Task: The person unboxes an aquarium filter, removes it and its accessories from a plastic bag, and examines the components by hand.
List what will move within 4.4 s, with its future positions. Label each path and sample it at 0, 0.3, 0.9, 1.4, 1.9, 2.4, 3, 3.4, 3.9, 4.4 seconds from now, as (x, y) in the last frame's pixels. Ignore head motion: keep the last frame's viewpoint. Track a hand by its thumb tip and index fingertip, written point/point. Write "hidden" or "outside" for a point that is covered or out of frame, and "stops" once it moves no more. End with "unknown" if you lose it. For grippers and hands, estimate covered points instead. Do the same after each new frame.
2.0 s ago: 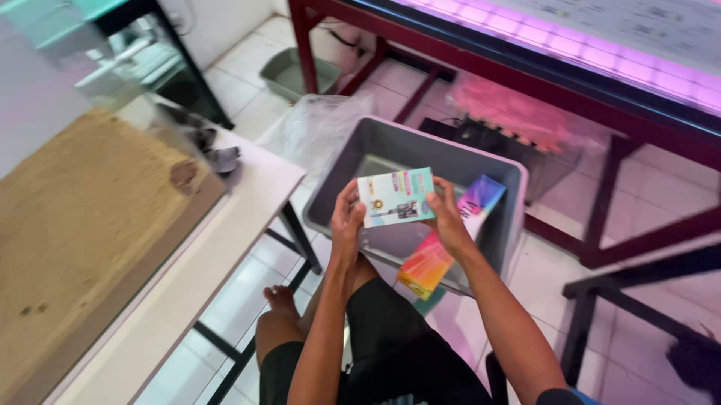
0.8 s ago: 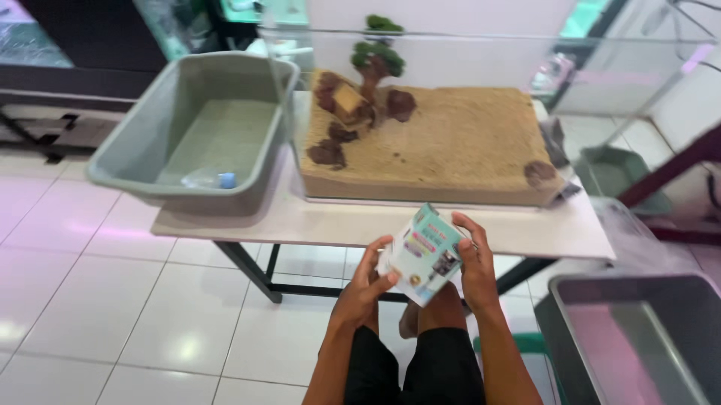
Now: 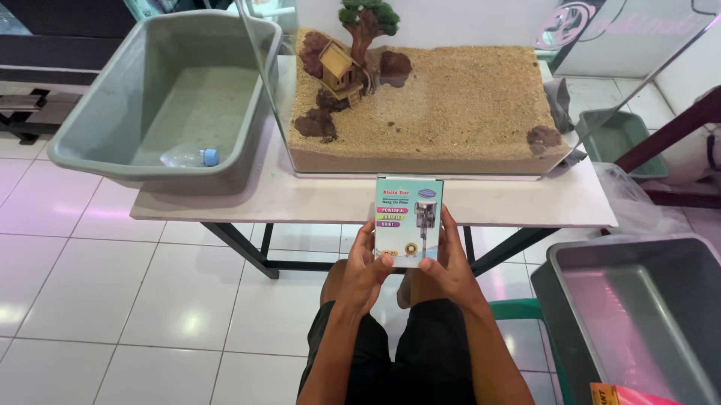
teal and white filter box: (408, 222) (409, 223) (408, 222) (401, 222) (394, 236) stops
left hand: (390, 258)/(381, 217) (391, 262)/(380, 214) (383, 269)/(376, 214) (399, 245)/(374, 213) (375, 253)/(371, 212) (370, 253)/(366, 214) (371, 249)/(371, 214) (376, 247)/(372, 212) (375, 244)/(376, 208) (373, 243)/(368, 215)
right hand: (421, 263)/(440, 202) (417, 265)/(437, 204) (419, 263)/(437, 205) (395, 266)/(439, 210) (420, 281)/(441, 218) (418, 292)/(420, 223) (418, 288)/(420, 224) (421, 287)/(421, 223) (427, 287)/(422, 222) (388, 298)/(425, 230)

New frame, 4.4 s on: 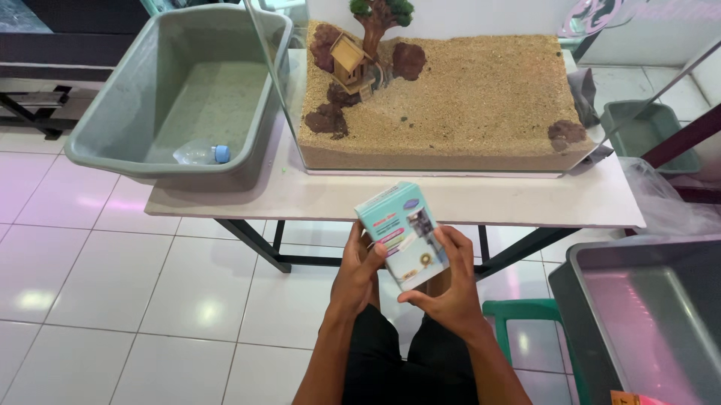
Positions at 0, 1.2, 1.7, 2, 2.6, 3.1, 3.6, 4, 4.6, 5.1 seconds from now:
teal and white filter box: (403, 235) (413, 235) (422, 240) (411, 253) (415, 253) (415, 262) (410, 262) (411, 268) (408, 268) (404, 268)
left hand: (384, 245)/(379, 215) (417, 272)/(403, 251) (437, 308)/(415, 248) (377, 239)/(371, 213) (402, 261)/(371, 213) (424, 292)/(427, 236) (412, 286)/(431, 258) (412, 291)/(431, 265) (403, 292)/(423, 257) (410, 304)/(408, 252)
right hand: (399, 300)/(437, 231) (424, 292)/(457, 227) (434, 287)/(484, 222) (438, 287)/(465, 216) (461, 258)/(460, 218) (438, 274)/(442, 227) (430, 270)/(432, 229) (430, 277)/(431, 234) (473, 265)/(453, 226) (463, 251)/(456, 242)

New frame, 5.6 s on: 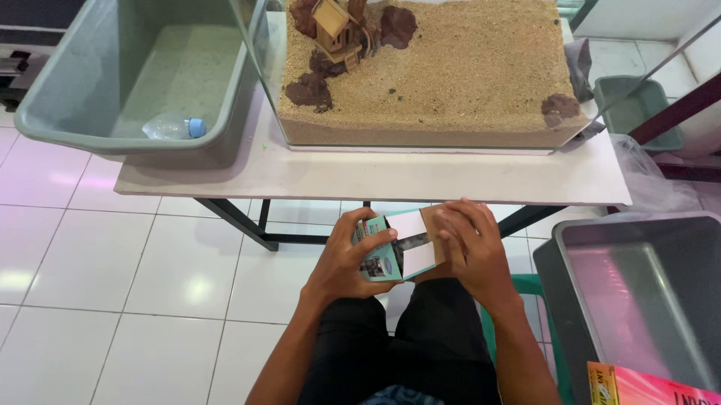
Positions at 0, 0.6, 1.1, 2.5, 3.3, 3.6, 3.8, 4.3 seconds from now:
teal and white filter box: (394, 246) (401, 266) (395, 259) (376, 246) (374, 248) (367, 252) (371, 254) (379, 257)
small bag of filter accessories: hidden (421, 250) (416, 241) (392, 227) (392, 228) (385, 233) (389, 235) (402, 243)
dark aquarium filter in plastic bag: hidden hidden hidden (399, 249) (408, 253) (401, 259) (408, 261) (413, 269)
left hand: (400, 280)/(398, 231) (403, 297)/(408, 252) (399, 291)/(402, 244) (390, 277)/(380, 221) (390, 286)/(376, 220) (384, 284)/(373, 224) (383, 286)/(381, 229) (390, 283)/(393, 234)
right hand: (441, 232)/(438, 210) (443, 212)/(432, 195) (425, 213)/(414, 196) (414, 255)/(406, 240) (428, 248)/(428, 250) (416, 259)/(422, 258) (447, 254)/(417, 246) (400, 249)/(390, 225)

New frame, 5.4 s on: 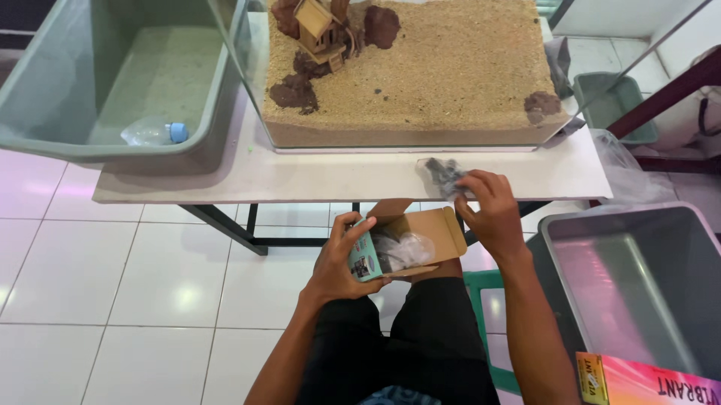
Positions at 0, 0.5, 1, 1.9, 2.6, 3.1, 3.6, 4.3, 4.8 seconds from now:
teal and white filter box: (383, 245) (376, 244) (371, 251) (364, 248) (360, 254) (358, 253) (359, 253) (359, 257) (365, 255)
dark aquarium filter in plastic bag: (402, 250) (397, 245) (396, 251) (390, 248) (386, 243) (384, 238) (387, 239) (388, 244) (406, 232)
left hand: (387, 281)/(373, 218) (385, 277)/(366, 214) (385, 281)/(370, 219) (381, 279)/(366, 216) (379, 288)/(359, 219) (375, 289)/(363, 221) (376, 288)/(363, 221) (375, 294)/(368, 229) (382, 294)/(370, 224)
right hand: (462, 189)/(460, 182) (469, 183)/(452, 174) (396, 268)/(385, 233) (392, 247)/(380, 241) (397, 231)/(389, 232) (396, 210)/(385, 215) (412, 227)/(405, 223) (410, 220)/(401, 227) (448, 211)/(438, 208)

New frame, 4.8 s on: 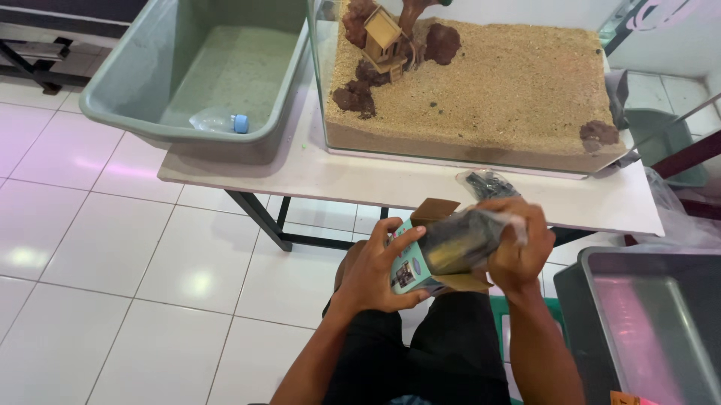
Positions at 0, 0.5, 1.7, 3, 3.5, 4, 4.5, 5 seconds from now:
teal and white filter box: (413, 259) (410, 248) (361, 151) (364, 152) (364, 152) (364, 152) (364, 152) (358, 153)
dark aquarium filter in plastic bag: (462, 240) (497, 221) (480, 213) (450, 197) (446, 183) (448, 178) stops
left hand: (426, 299)/(422, 229) (413, 283)/(404, 223) (388, 185)/(317, 151) (459, 227)/(435, 177) (445, 203)/(452, 174) (448, 198)/(462, 179) (401, 188)/(358, 179) (396, 184)/(310, 146)
right hand: (510, 224)/(495, 221) (580, 203)/(564, 197) (540, 193)/(522, 192) (494, 188)/(490, 191) (475, 200)/(476, 198) (467, 206)/(477, 190) (440, 222)/(479, 178) (374, 228)/(393, 169)

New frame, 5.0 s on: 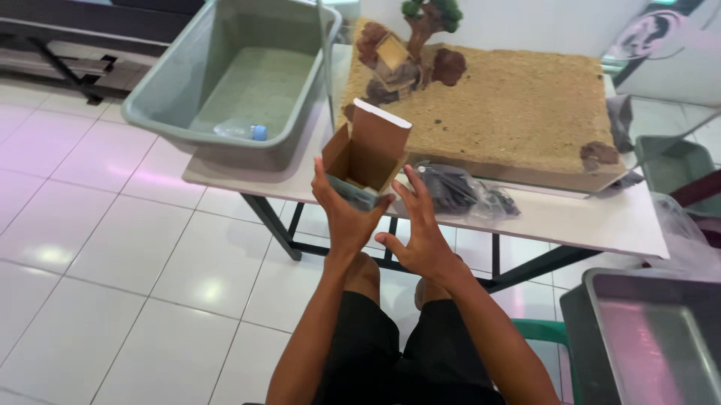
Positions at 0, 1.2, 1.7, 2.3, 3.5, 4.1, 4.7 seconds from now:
teal and white filter box: (363, 166) (369, 215) (368, 217) (376, 221) (526, 238) (706, 348) outside
left hand: (397, 197)/(318, 158) (398, 235)/(355, 214) (395, 239)/(348, 214) (388, 248)/(352, 203) (510, 256)/(501, 191) (677, 358)/(707, 291) (664, 404)/outside
right hand: (373, 237)/(393, 182) (372, 232)/(374, 211) (368, 240)/(368, 222) (378, 247)/(381, 219) (534, 262)/(585, 219) (707, 371)/outside outside

